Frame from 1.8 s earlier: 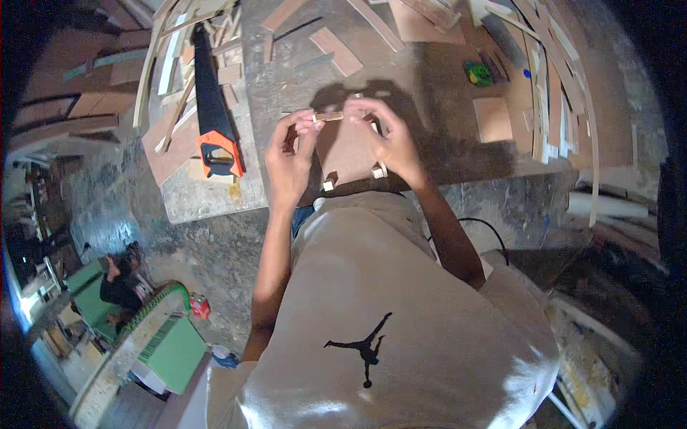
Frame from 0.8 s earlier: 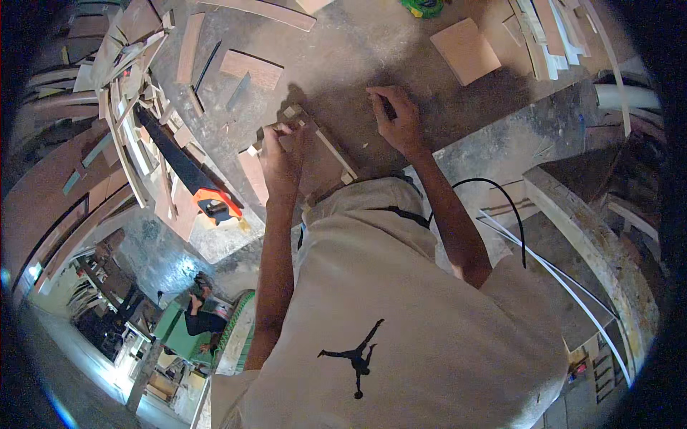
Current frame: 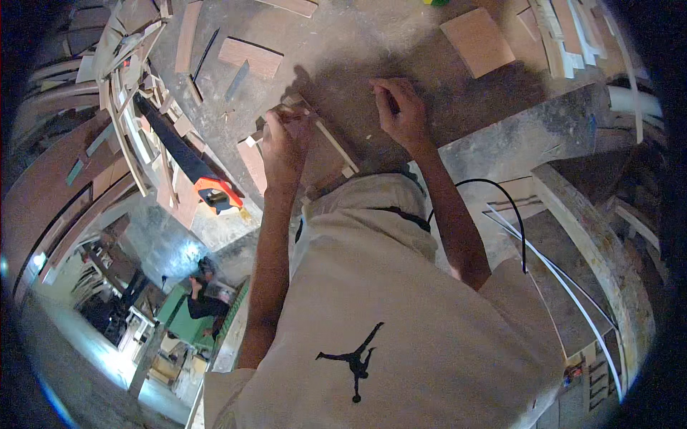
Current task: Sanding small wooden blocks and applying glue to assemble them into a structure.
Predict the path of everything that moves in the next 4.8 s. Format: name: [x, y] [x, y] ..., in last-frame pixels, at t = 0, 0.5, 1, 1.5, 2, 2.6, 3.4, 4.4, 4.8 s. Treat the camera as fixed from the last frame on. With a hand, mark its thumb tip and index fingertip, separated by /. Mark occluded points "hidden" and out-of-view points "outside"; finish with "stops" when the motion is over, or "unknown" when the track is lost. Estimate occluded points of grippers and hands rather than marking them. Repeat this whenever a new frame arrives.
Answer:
small wooden strip: [297, 112] [304, 120] [300, 122] [302, 122] [301, 121] [300, 121] [304, 118] [251, 156] [229, 180]
left hand: [310, 119]/[289, 115] [301, 122]/[277, 115] [297, 136]/[278, 122] [297, 137]/[280, 123] [297, 135]/[280, 119] [296, 137]/[281, 119] [302, 133]/[283, 121] [255, 171]/[244, 156] [228, 191]/[231, 175]
right hand: [379, 90]/[376, 82] [380, 100]/[376, 88] [376, 116]/[371, 95] [376, 122]/[370, 100] [375, 119]/[372, 94] [375, 116]/[373, 94] [378, 112]/[374, 95] [446, 2]/outside outside

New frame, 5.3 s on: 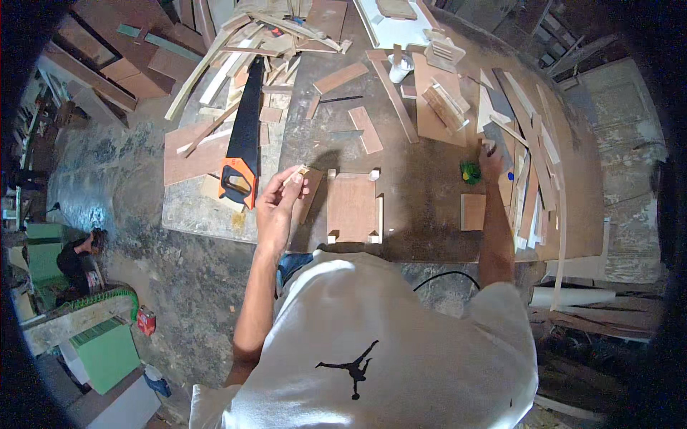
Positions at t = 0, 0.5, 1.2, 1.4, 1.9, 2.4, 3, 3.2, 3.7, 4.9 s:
small wooden strip: [299, 173] [359, 183] [355, 181] [357, 179] [359, 180] [365, 185] [368, 186] [366, 186] [378, 194] [359, 180]
maroon sanding block: [488, 147] [377, 189] [369, 184] [369, 181] [372, 183] [378, 186] [383, 189] [380, 188] [382, 189] [392, 183]
left hand: [298, 178]/[301, 170] [358, 190]/[360, 176] [352, 187]/[355, 177] [354, 185]/[357, 174] [354, 185]/[356, 173] [356, 192]/[360, 181] [362, 193]/[369, 181] [359, 190]/[366, 178] [372, 198]/[381, 189] [362, 188]/[361, 173]
right hand: [482, 146]/[491, 146] [379, 170]/[375, 140] [372, 157]/[364, 136] [374, 154]/[369, 130] [377, 152]/[370, 129] [385, 157]/[378, 132] [388, 160]/[383, 134] [388, 159]/[378, 137] [392, 158]/[383, 137] [404, 149]/[393, 126]

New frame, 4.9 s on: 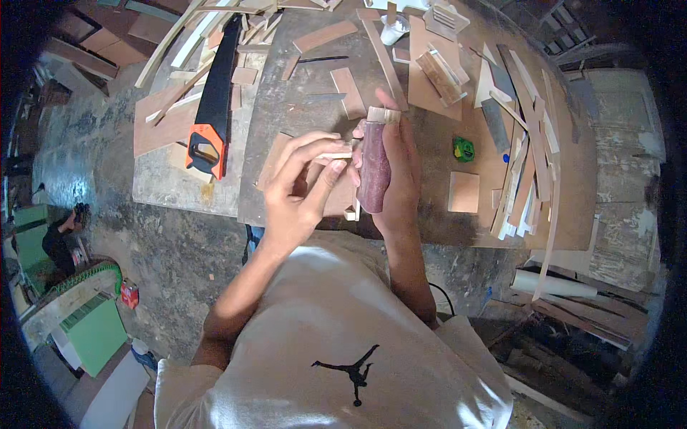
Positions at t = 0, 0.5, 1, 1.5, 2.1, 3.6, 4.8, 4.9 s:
small wooden strip: [336, 156] [309, 161] [234, 159] [167, 152] hidden [254, 209] hidden hidden
maroon sanding block: [376, 161] [367, 176] [448, 167] [437, 169] stops
hand saw with orange handle: [214, 105] [214, 105] [214, 105] [214, 105] [212, 80] [154, 281] [159, 270] [159, 272]
left hand: [339, 164]/[339, 147] [313, 173]/[306, 150] [229, 169]/[232, 156] [162, 166]/[167, 160] [197, 179]/[202, 151] [247, 206]/[251, 210] [250, 214]/[257, 219] [248, 216]/[254, 219]
right hand: [395, 123]/[384, 93] [335, 169]/[353, 127] [442, 158]/[462, 146] [201, 177]/[202, 151] [201, 143]/[199, 105] [134, 284]/[128, 280] [141, 266]/[144, 264] [141, 267]/[144, 265]

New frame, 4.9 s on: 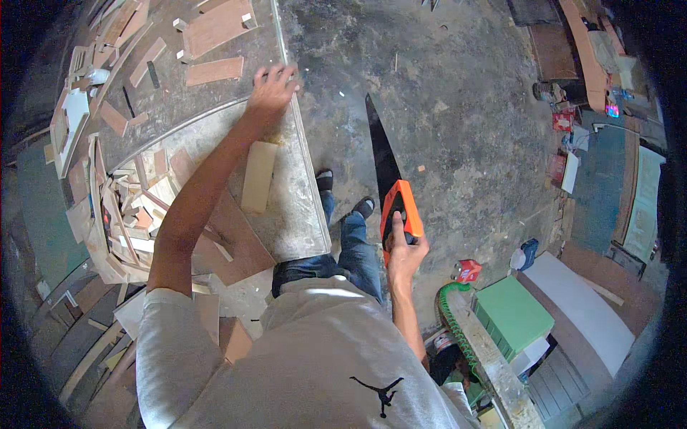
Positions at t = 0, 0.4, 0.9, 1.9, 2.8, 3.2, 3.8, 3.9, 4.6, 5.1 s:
small wooden strip: hidden [282, 91] [229, 124] [165, 214] [195, 130] [204, 112] stops
hand saw with orange handle: [389, 178] [381, 175] [345, 156] [176, 205] [168, 176] stops
thin metal blade: [152, 74] [152, 74] [152, 74] [152, 74] [152, 74] [152, 74] [167, 85] [169, 87] [190, 102] [192, 107]
left hand: [291, 92]/[293, 85] [288, 103]/[284, 91] [232, 138]/[226, 121] [177, 227]/[165, 229] [192, 179]/[186, 177] [208, 113]/[204, 115] [214, 114]/[210, 115] [213, 114]/[206, 112] [211, 117]/[206, 119] [206, 112]/[204, 116]
right hand: [398, 216]/[397, 215] [389, 215]/[387, 222] [372, 228]/[395, 204] [271, 203]/[253, 200] [228, 128]/[219, 130] [164, 77]/[155, 82] [171, 72]/[164, 84] [182, 76]/[173, 88] [207, 99]/[205, 97] [209, 105]/[202, 106]

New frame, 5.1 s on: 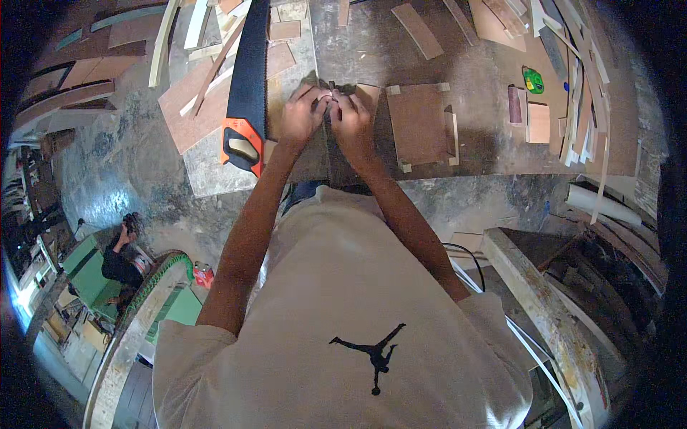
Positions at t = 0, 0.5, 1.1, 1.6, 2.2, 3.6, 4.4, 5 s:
small wooden strip: [327, 97] [327, 94] [322, 96] [326, 96] [325, 95] [321, 96] [319, 98] [302, 89]
thin metal blade: [334, 91] [332, 88] [329, 90] [337, 92] [334, 90] [326, 85] [333, 86] [391, 30]
left hand: [327, 99]/[326, 93] [330, 99]/[329, 93] [325, 97]/[326, 93] [328, 97]/[327, 92] [328, 99]/[328, 93] [325, 97]/[327, 95] [314, 98]/[316, 93] [302, 90]/[304, 83]
right hand: [335, 104]/[337, 93] [334, 113]/[335, 95] [329, 115]/[333, 91] [344, 104]/[346, 88] [335, 110]/[336, 94] [335, 115]/[337, 93] [336, 105]/[337, 89] [388, 16]/[393, 8]

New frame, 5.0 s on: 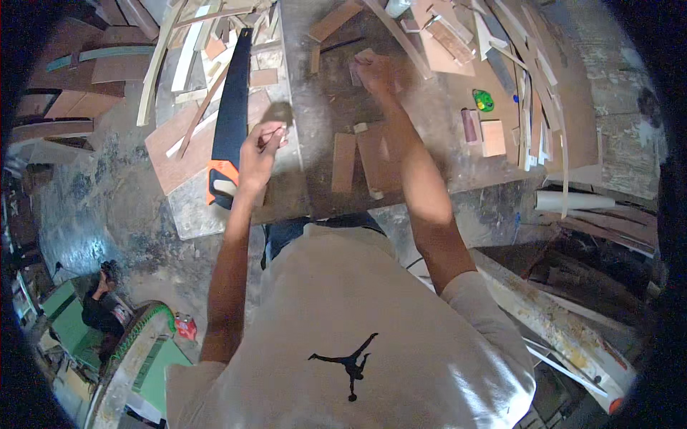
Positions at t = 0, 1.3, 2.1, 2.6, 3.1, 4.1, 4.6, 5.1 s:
small wooden strip: [281, 131] [359, 156] [385, 158] [379, 157] [374, 156] [395, 183] [410, 193] [419, 201]
maroon sanding block: [470, 125] [439, 141] [422, 168] [416, 170] [420, 161] [451, 185] [481, 219] [479, 220]
left hand: [282, 131]/[282, 126] [366, 162]/[359, 147] [372, 173]/[381, 155] [361, 169]/[370, 153] [374, 167]/[372, 153] [406, 187]/[398, 173] [414, 197]/[412, 186] [417, 202]/[414, 194]
right hand: [352, 61]/[356, 52] [429, 128]/[402, 81] [415, 116]/[371, 85] [408, 125]/[368, 93] [420, 108]/[380, 82] [460, 151]/[405, 100] [470, 210]/[452, 154] [456, 202]/[460, 169]

